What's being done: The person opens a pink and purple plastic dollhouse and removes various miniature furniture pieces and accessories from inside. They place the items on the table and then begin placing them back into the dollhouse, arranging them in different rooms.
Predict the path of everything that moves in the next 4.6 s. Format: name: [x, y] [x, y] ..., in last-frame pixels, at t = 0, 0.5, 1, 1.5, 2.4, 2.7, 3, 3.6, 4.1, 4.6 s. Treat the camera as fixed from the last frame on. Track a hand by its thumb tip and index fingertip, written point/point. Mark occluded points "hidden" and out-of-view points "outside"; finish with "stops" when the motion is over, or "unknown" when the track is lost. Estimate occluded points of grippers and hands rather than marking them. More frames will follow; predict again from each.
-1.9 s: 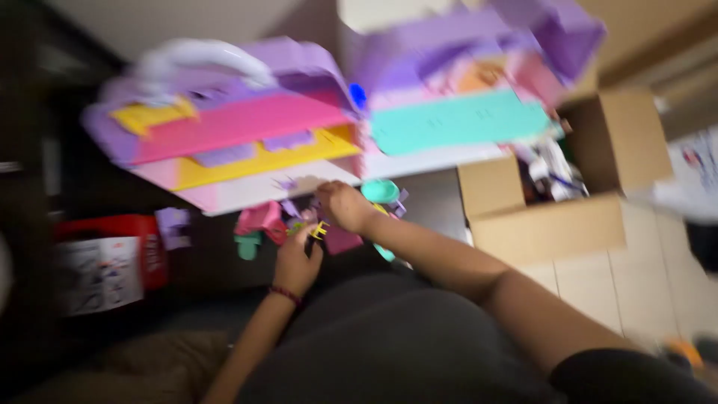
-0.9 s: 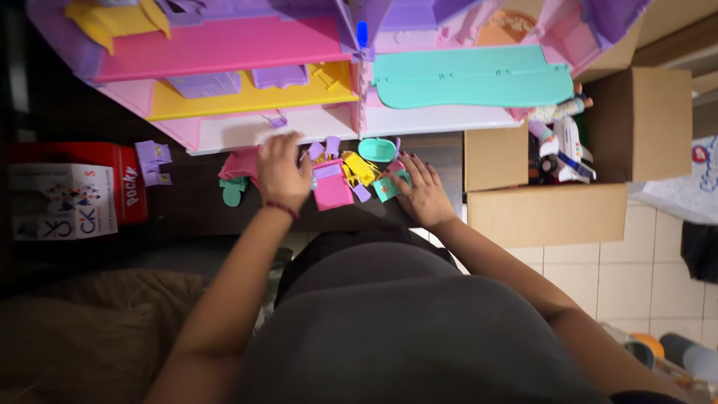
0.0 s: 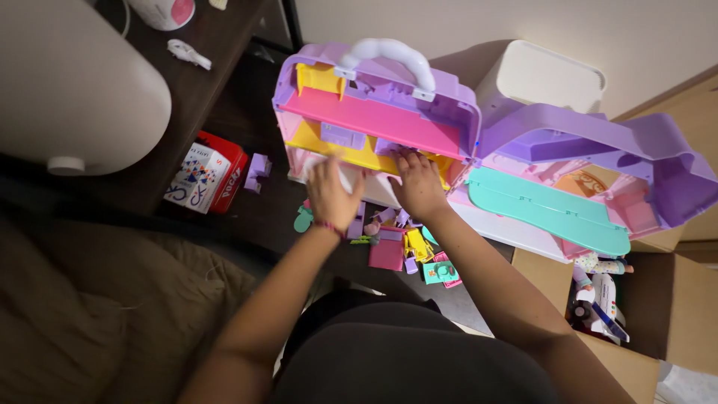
purple toy wardrobe: [342, 136] [349, 139] [338, 178] [371, 221] [408, 247] stops
purple toy sofa: [387, 147] [393, 152] [398, 152] [425, 236] [439, 257] stops
teal toy cabinet with picture sticker: hidden hidden [346, 135] [346, 135] [346, 135] [346, 135] [349, 131] [394, 242] [434, 256] [490, 267]
small yellow toy table: [442, 166] [442, 166] [442, 166] [442, 166] [442, 166] [442, 166] [427, 152] [430, 161] [468, 242] [491, 283]
left hand: [364, 178]/[346, 156] [367, 146]/[325, 119] [351, 200]/[315, 164] [379, 247]/[364, 196] [405, 239]/[405, 210] [350, 152]/[344, 124] [347, 146]/[351, 137] [383, 250]/[387, 248] [421, 264]/[430, 264] [477, 268]/[480, 269]
right hand: [391, 180]/[396, 152] [398, 181]/[404, 148] [399, 174]/[414, 147] [439, 261]/[445, 236] [452, 284]/[462, 255] [413, 212]/[423, 172] [407, 175]/[431, 135] [429, 175]/[432, 152] [478, 264]/[484, 255] [498, 298]/[501, 291]

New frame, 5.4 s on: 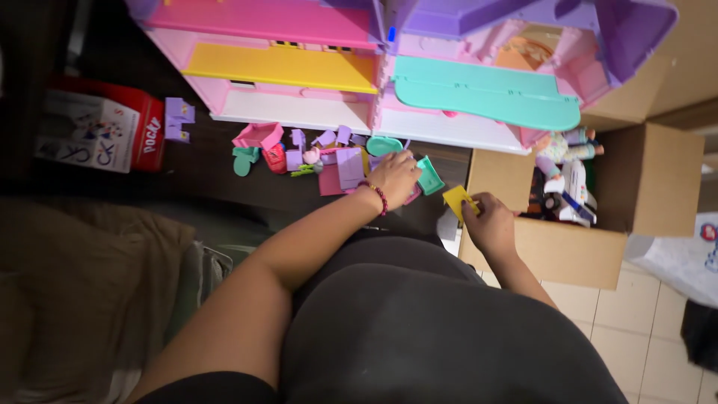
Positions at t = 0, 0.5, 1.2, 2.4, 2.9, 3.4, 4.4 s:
teal toy cabinet with picture sticker: [429, 176] [441, 183] [456, 193] stops
small yellow toy table: [459, 202] [353, 173] [344, 96] [348, 78] [313, 73] [308, 63] [357, 42]
left hand: [411, 184]/[415, 176] [345, 182]/[345, 164] [279, 94]/[257, 48] [267, 71]/[253, 52] [259, 44]/[231, 28] [248, 34]/[221, 7] [331, 60]/[331, 55]
right hand: [465, 204]/[473, 199] [367, 170]/[361, 164] [340, 113]/[349, 94] [335, 80]/[337, 78] [306, 91]/[293, 59] [307, 73]/[295, 56] [369, 65]/[354, 22]

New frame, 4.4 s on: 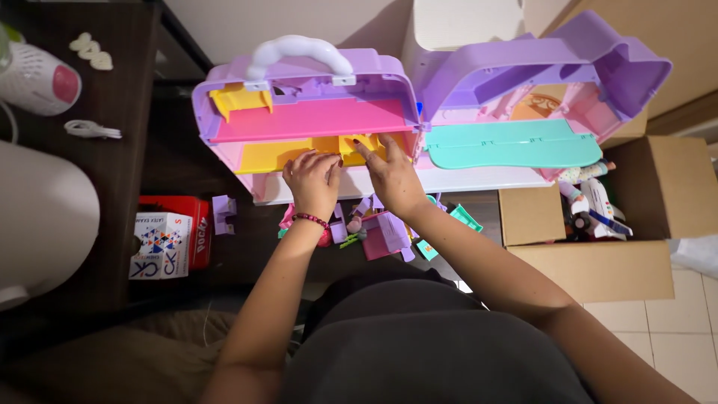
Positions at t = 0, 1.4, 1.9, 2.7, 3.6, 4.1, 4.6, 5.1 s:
teal toy cabinet with picture sticker: [466, 219] [459, 226] [459, 221] [408, 231] [311, 145] [309, 133] [302, 98] [303, 91]
small yellow toy table: [357, 146] [385, 145] stops
left hand: [339, 167]/[338, 162] [381, 157]/[369, 152] [422, 245]/[413, 217] [409, 262]/[399, 236] [310, 161]/[298, 150] [307, 159]/[294, 141] [298, 110]/[278, 87] [311, 118]/[304, 94]
right hand: [374, 167]/[356, 140] [473, 251]/[480, 232] [492, 225]/[465, 233] [432, 218]/[416, 232] [410, 239]/[399, 226] [428, 247]/[419, 236] [390, 229]/[381, 194] [368, 225]/[354, 193]

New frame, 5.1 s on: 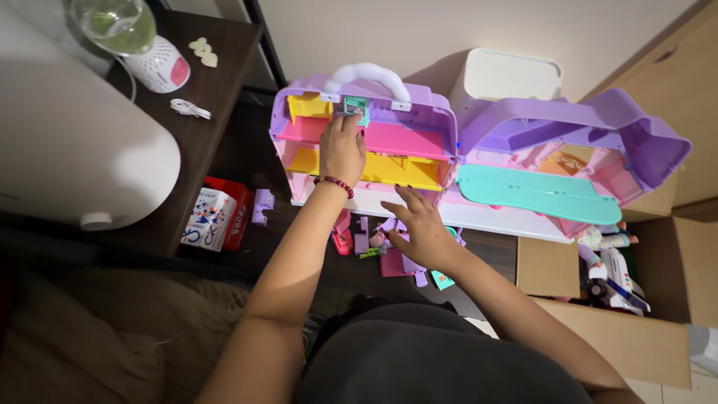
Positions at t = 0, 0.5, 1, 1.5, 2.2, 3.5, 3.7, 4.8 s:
teal toy toilet: [442, 279] [442, 279] [442, 279] [442, 279] [442, 279] [451, 269] [446, 244] [393, 216]
left hand: [358, 134]/[356, 114] [309, 124]/[304, 96] [307, 133]/[297, 111] [306, 126]/[297, 107] [314, 124]/[318, 113] [426, 275]/[421, 242] [439, 273]/[429, 253] [392, 233]/[380, 216]
right hand: [390, 234]/[383, 203] [400, 248]/[392, 218] [408, 252]/[401, 225] [404, 243]/[398, 216] [414, 247]/[409, 220] [467, 273]/[465, 260] [457, 260]/[460, 249] [399, 242]/[399, 230]

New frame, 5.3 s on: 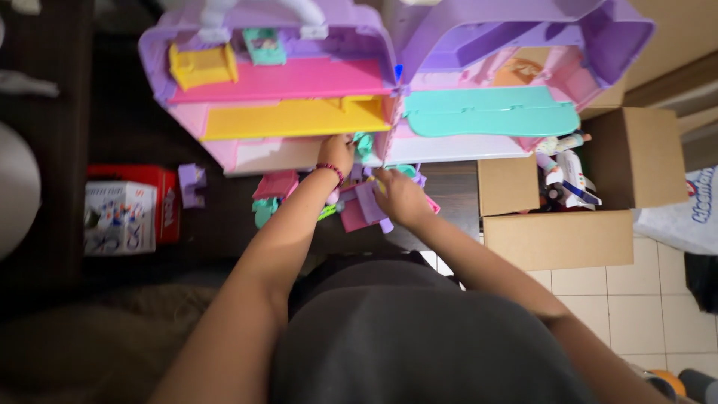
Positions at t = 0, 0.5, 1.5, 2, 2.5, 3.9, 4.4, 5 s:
purple toy sofa: [411, 193] [411, 193] [406, 197] [408, 213] [379, 190] [404, 140] stops
teal toy bathtub: [402, 171] [402, 171] [402, 171] [402, 171] [402, 171] [402, 171] [397, 179] [359, 175]
pink toy shelf unit: [432, 205] [425, 208] [415, 215] stops
left hand: [352, 143]/[351, 138] [357, 136]/[352, 131] [379, 221]/[377, 198] [403, 216]/[400, 202] [382, 198]/[375, 192] [363, 218]/[361, 212] [364, 217]/[360, 212] [347, 178]/[340, 170]
right hand: [377, 191]/[375, 173] [429, 224]/[429, 205] [419, 194]/[424, 186] [419, 205]/[422, 197] [408, 212]/[407, 208] [422, 151]/[430, 141] [414, 190]/[406, 177] [377, 188]/[370, 173]

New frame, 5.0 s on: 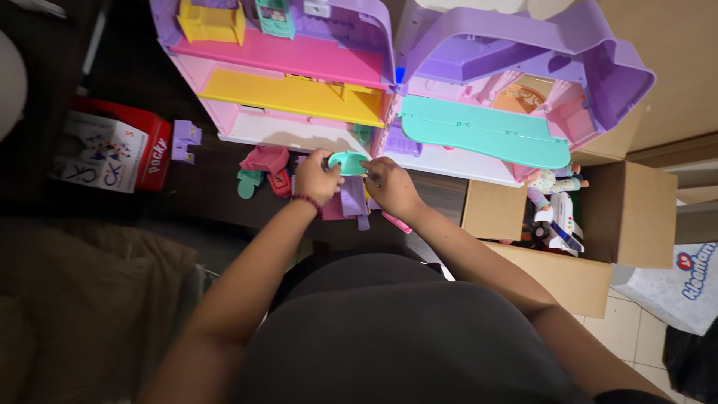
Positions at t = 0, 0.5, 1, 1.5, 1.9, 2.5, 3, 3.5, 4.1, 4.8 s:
purple toy wardrobe: [352, 196] [352, 196] [352, 196] [357, 195] [357, 199] [377, 198] [405, 194] [422, 164] [348, 162] [266, 98]
teal toy bathtub: [349, 164] [335, 130] stops
pink toy shelf unit: [397, 222] [400, 207] [403, 210] stops
left hand: [340, 166]/[335, 158] [323, 127]/[322, 126] [339, 162]/[332, 148] [353, 220]/[353, 174] [353, 216]/[361, 177] [367, 223]/[382, 176] [394, 222]/[396, 170] [409, 186]/[403, 143] [342, 175]/[339, 163] [264, 118]/[251, 94]
right hand: [365, 180]/[361, 165] [400, 213]/[401, 193] [406, 220]/[408, 200] [367, 213]/[369, 203] [367, 214]/[367, 203] [374, 206]/[376, 199] [404, 204]/[395, 194] [422, 181]/[423, 156] [367, 180]/[362, 151] [357, 200]/[350, 184]

